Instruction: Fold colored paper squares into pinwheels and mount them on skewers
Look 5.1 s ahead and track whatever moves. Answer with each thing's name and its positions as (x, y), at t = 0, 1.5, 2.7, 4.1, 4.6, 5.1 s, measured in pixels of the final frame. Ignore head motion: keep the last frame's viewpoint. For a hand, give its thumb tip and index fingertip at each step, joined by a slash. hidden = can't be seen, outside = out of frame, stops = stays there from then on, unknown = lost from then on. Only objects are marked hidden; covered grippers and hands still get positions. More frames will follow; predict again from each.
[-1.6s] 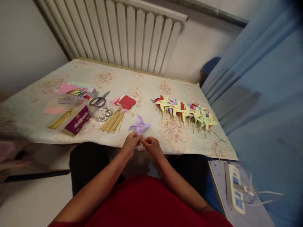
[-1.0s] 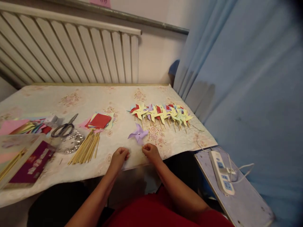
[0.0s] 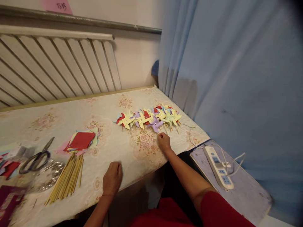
left hand: (120, 165)/(121, 166) (120, 166)/(122, 167) (119, 170)/(121, 171) (101, 170)/(102, 173) (98, 171)/(100, 173) (97, 171)/(99, 172)
right hand: (160, 136)/(158, 137) (159, 132)/(157, 131) (155, 145)/(154, 144) (81, 156)/(74, 147) (82, 151)/(80, 150) (81, 144)/(83, 149)

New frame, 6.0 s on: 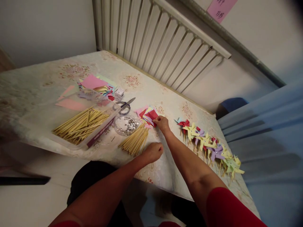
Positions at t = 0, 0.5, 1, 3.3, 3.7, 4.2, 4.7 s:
red paper square with diagonal cuts: (153, 115) (153, 115) (153, 116) (166, 139) (169, 144) (174, 148) (176, 150)
right hand: (154, 121)/(156, 122) (151, 123)/(154, 122) (152, 122)/(154, 123) (172, 140)/(171, 139) (170, 144)/(169, 141) (172, 147)/(172, 144) (174, 150)/(174, 146)

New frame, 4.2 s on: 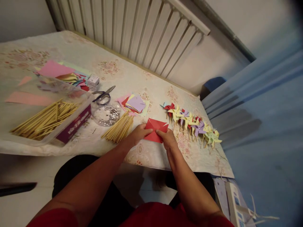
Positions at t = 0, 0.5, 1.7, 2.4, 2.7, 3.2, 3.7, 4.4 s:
red paper square with diagonal cuts: (156, 131) (158, 132) (161, 129) (159, 130) (158, 131) (157, 131) (157, 131) (162, 134)
left hand: (155, 131)/(156, 129) (156, 133)/(157, 132) (155, 134)/(154, 134) (154, 133)/(151, 134) (153, 133)/(150, 134) (153, 133)/(149, 135) (152, 133)/(149, 135) (154, 143)/(151, 140)
right hand: (155, 130)/(156, 128) (157, 132)/(158, 129) (159, 131)/(160, 127) (157, 132)/(157, 130) (156, 133)/(156, 130) (155, 133)/(155, 131) (154, 133)/(154, 131) (163, 136)/(163, 134)

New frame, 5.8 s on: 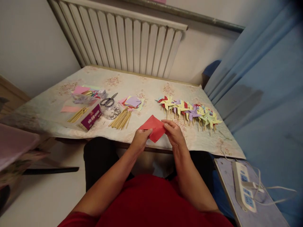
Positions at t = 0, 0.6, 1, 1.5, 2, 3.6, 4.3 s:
right hand: (164, 124)/(163, 121) (159, 130)/(159, 129) (159, 130)/(158, 130) (157, 130)/(156, 132) (157, 130)/(157, 132) (156, 132)/(156, 132) (165, 132)/(163, 129)

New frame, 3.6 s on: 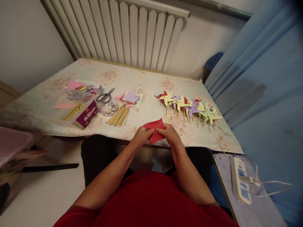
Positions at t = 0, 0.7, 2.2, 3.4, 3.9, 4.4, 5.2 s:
red paper square with diagonal cuts: (155, 130) (149, 126) (151, 124) (149, 125) (154, 132) (156, 134) (156, 128)
right hand: (155, 129)/(155, 129) (164, 129)/(162, 127) (153, 130)/(154, 133) (170, 123)/(171, 123) (156, 133)/(154, 132) (156, 135)/(156, 136) (156, 128)/(157, 127)

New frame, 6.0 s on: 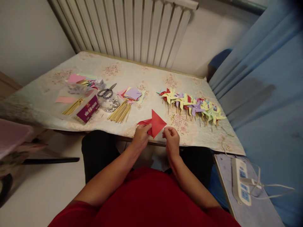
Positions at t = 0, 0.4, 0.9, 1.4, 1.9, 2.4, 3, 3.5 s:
right hand: (165, 129)/(164, 130) (159, 134)/(157, 131) (156, 129)/(157, 131) (156, 128)/(157, 132) (156, 127)/(158, 132) (156, 127)/(158, 132) (157, 128)/(158, 133) (168, 126)/(167, 127)

